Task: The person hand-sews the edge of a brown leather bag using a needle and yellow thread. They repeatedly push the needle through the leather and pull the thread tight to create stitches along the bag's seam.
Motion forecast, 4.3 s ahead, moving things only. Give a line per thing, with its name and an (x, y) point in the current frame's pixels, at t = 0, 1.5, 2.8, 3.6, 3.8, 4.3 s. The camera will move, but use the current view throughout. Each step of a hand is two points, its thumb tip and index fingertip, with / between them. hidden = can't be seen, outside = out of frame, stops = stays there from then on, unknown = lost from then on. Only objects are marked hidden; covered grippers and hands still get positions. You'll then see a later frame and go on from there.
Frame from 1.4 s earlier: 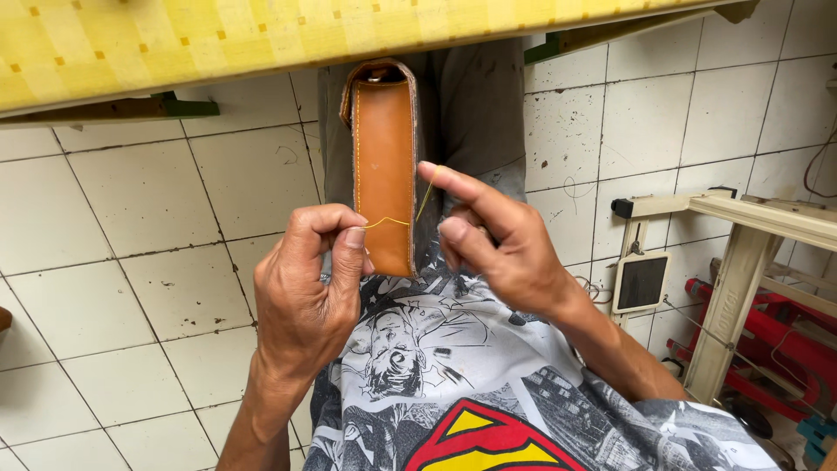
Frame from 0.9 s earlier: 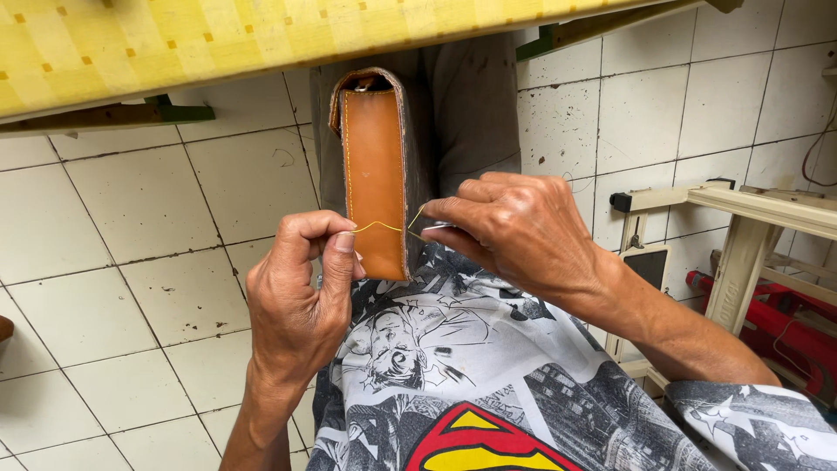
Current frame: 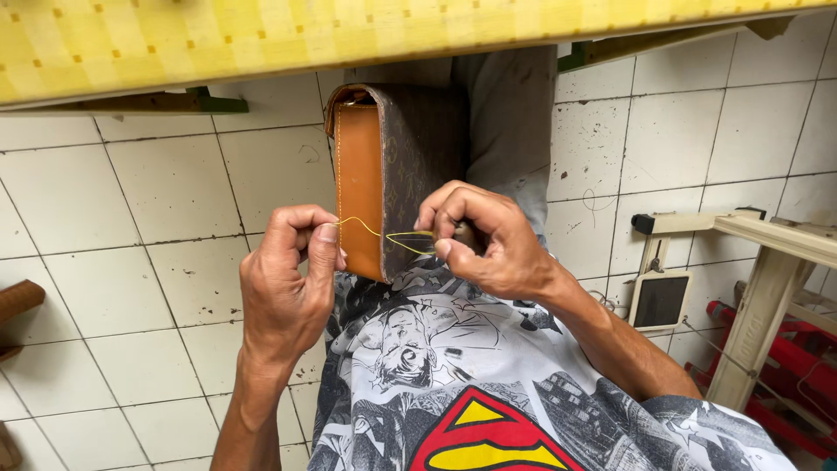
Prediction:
brown leather bag: (390, 178) (368, 179) (360, 162) (342, 159) (348, 160) (338, 164)
sewing needle with dark handle: (425, 235) (584, 288) (369, 225) (341, 225) (339, 221) (333, 225)
yellow thread: (371, 232) (348, 246) (303, 220) (269, 216) (281, 223) (292, 239)
left hand: (323, 226)/(332, 226) (359, 269)/(331, 204) (282, 211)/(283, 205) (241, 205)/(238, 195) (298, 237)/(282, 193) (308, 242)/(300, 212)
right hand: (433, 242)/(441, 244) (588, 299)/(554, 290) (349, 221)/(352, 221) (320, 214)/(325, 222) (323, 217)/(334, 218) (356, 241)/(332, 216)

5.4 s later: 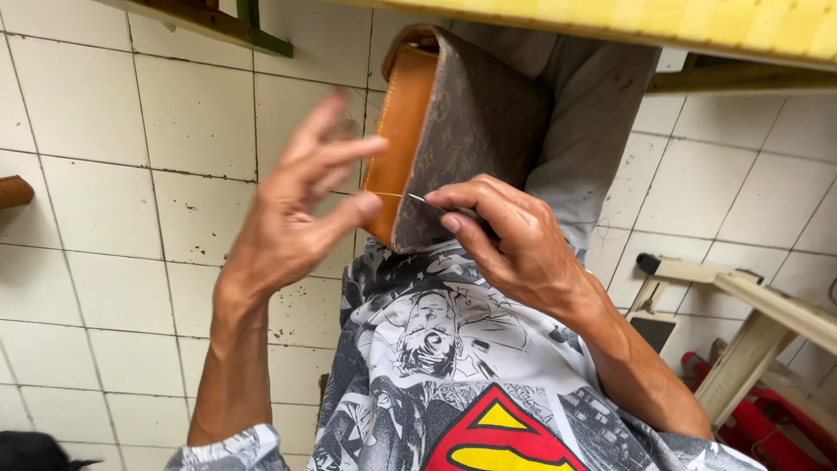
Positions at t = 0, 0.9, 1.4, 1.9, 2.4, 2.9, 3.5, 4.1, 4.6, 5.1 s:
brown leather bag: (447, 133) (543, 211) (545, 206) (538, 204) (533, 202) (486, 195) (490, 198) (487, 211) (488, 213) (509, 204)
sewing needle with dark handle: (424, 201) (591, 298) (592, 291) (580, 289) (550, 274) (523, 264) (522, 269) (523, 284) (524, 281) (547, 279)
yellow thread: (388, 195) (388, 195) (388, 195) (388, 195) (388, 195) (465, 253) (483, 272) (488, 278) (484, 281) (505, 283)
left hand: (375, 202)/(381, 144) (530, 292)/(537, 262) (537, 289)/(533, 271) (528, 284)/(528, 266) (524, 283)/(522, 261) (478, 265)/(468, 250) (465, 285)/(472, 271) (475, 289)/(478, 281) (469, 290)/(480, 282) (487, 280)/(501, 282)
right hand: (450, 217)/(434, 200) (560, 297)/(568, 287) (563, 292)/(567, 283) (550, 288)/(558, 278) (549, 280)/(553, 278) (501, 271)/(515, 260) (516, 269)/(514, 269) (508, 287)/(514, 284) (511, 287)/(514, 280) (536, 285)/(540, 276)

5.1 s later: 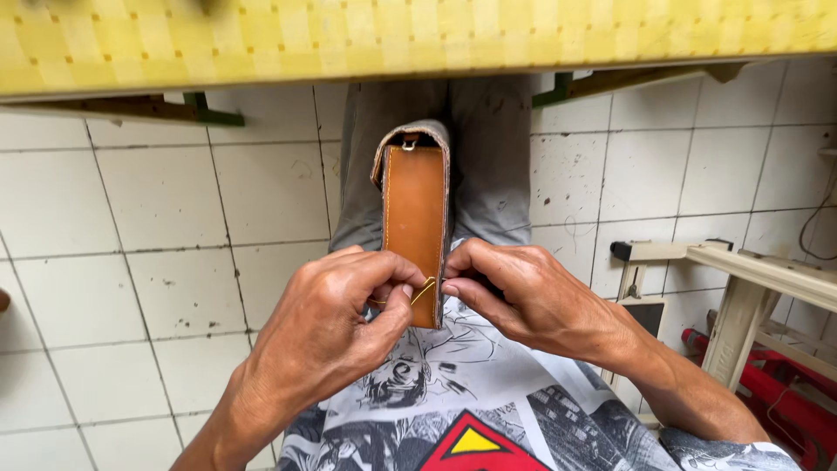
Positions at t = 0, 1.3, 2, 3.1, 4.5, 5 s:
brown leather bag: (416, 220) (368, 186) (368, 186) (368, 186) (358, 175) (352, 166)
sewing needle with dark handle: (460, 280) (384, 209) (374, 251) hidden (370, 230) (356, 229)
yellow thread: (422, 290) (348, 229) (334, 240) (327, 242) (294, 232) (289, 227)
left hand: (399, 290)/(413, 289) (300, 239)/(316, 236) (289, 235)/(305, 235) (250, 231)/(258, 211) (296, 228)/(275, 250) (280, 227)/(284, 257)
right hand: (450, 287)/(455, 278) (393, 216)/(384, 214) (376, 252)/(380, 252) (736, 195)/(734, 198) (344, 221)/(354, 219) (331, 217)/(332, 219)

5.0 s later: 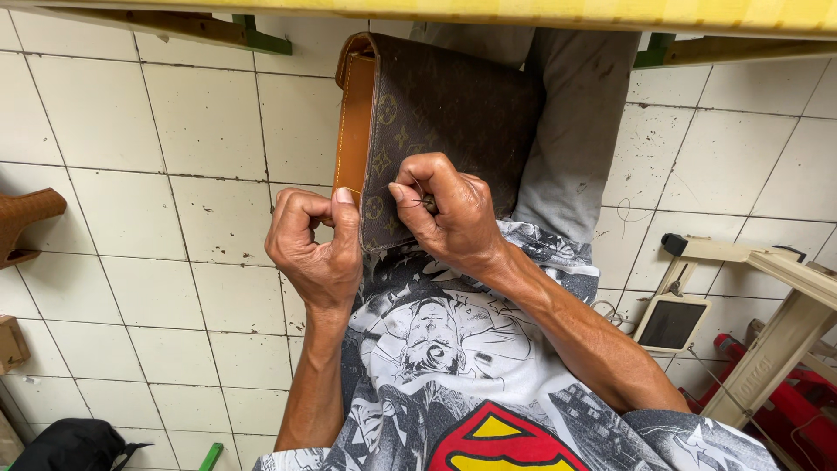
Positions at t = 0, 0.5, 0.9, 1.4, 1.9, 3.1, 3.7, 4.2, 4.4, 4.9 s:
brown leather bag: (429, 128) (431, 133) (428, 145) (438, 147) (434, 139) (474, 184) (507, 191) (510, 192) (510, 192) (495, 201)
sewing needle with dark handle: (424, 201) (429, 201) (576, 227) (580, 205) (397, 208) (554, 260) (587, 258) (581, 256) (559, 248) (547, 259)
left hand: (340, 188)/(341, 222) (314, 201)/(287, 158) (376, 221)/(364, 181) (376, 220)/(365, 179) (377, 220)/(365, 179) (489, 266)/(480, 228) (520, 275)/(519, 240) (519, 270)/(516, 245) (519, 271)/(513, 245) (503, 279)/(500, 250)
right hand: (397, 185)/(399, 187) (397, 191)/(409, 194) (549, 236)/(561, 199) (572, 211)/(570, 174) (416, 231)/(397, 201) (543, 266)/(527, 240) (563, 261)/(564, 250) (554, 260)/(556, 249) (559, 257)/(558, 252) (525, 267)/(534, 261)

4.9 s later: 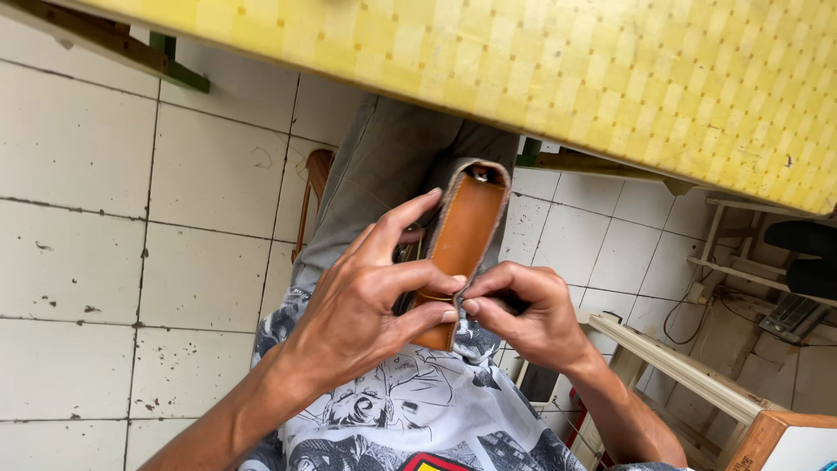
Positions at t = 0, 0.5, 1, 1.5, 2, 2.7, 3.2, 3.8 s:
brown leather bag: (460, 242) (390, 228) (400, 222) (401, 224) (405, 227) (399, 215) stops
sewing needle with dark handle: (484, 298) (397, 284) (406, 285) (402, 284) (407, 288) (438, 242) (405, 268) (403, 269)
yellow thread: (437, 298) (354, 295) (408, 282) (411, 282) (417, 286) (421, 258) (387, 260) (389, 263)
left hand: (459, 311)/(458, 285) (301, 322)/(290, 319) (371, 281)/(379, 264) (380, 286)/(384, 280) (384, 287)/(385, 286) (364, 262)/(377, 264) (320, 242)/(333, 240) (321, 244)/(333, 241)
right hand: (467, 305)/(472, 300) (399, 292)/(405, 288) (400, 298)/(411, 284) (398, 291)/(409, 284) (408, 296)/(418, 286) (436, 246)/(427, 245) (412, 270)/(404, 265) (407, 271)/(409, 272)

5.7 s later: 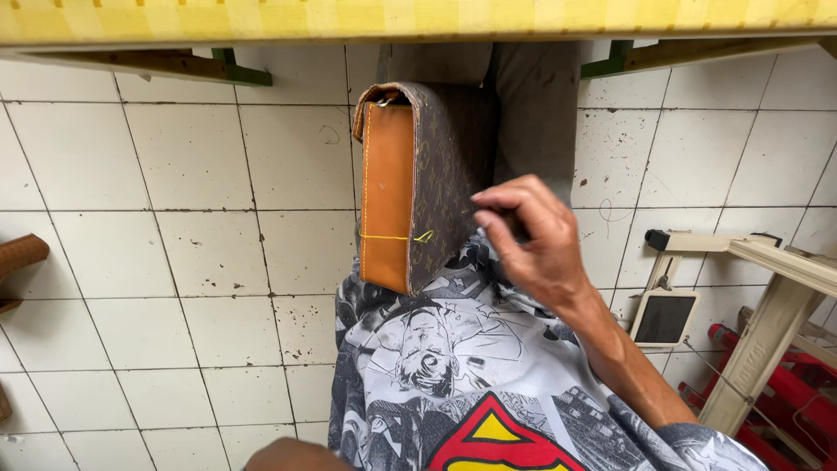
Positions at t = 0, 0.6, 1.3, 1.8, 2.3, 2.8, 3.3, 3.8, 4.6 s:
brown leather bag: (413, 183) (413, 183) (411, 186) (397, 139) (395, 139) (405, 168) (405, 167) (404, 167) (455, 197)
sewing needle with dark handle: (507, 220) (429, 248) hidden hidden hidden (569, 183) (385, 226) (377, 224) (522, 261)
yellow thread: hidden (401, 249) (385, 247) (335, 213) stops
right hand: (482, 214)/(480, 200) (430, 250)/(440, 248) (425, 225)/(437, 222) (352, 195)/(362, 205) (355, 202)/(367, 209) (552, 185)/(559, 168) (406, 251)/(394, 224) (402, 251)/(384, 220) (506, 266)/(493, 248)

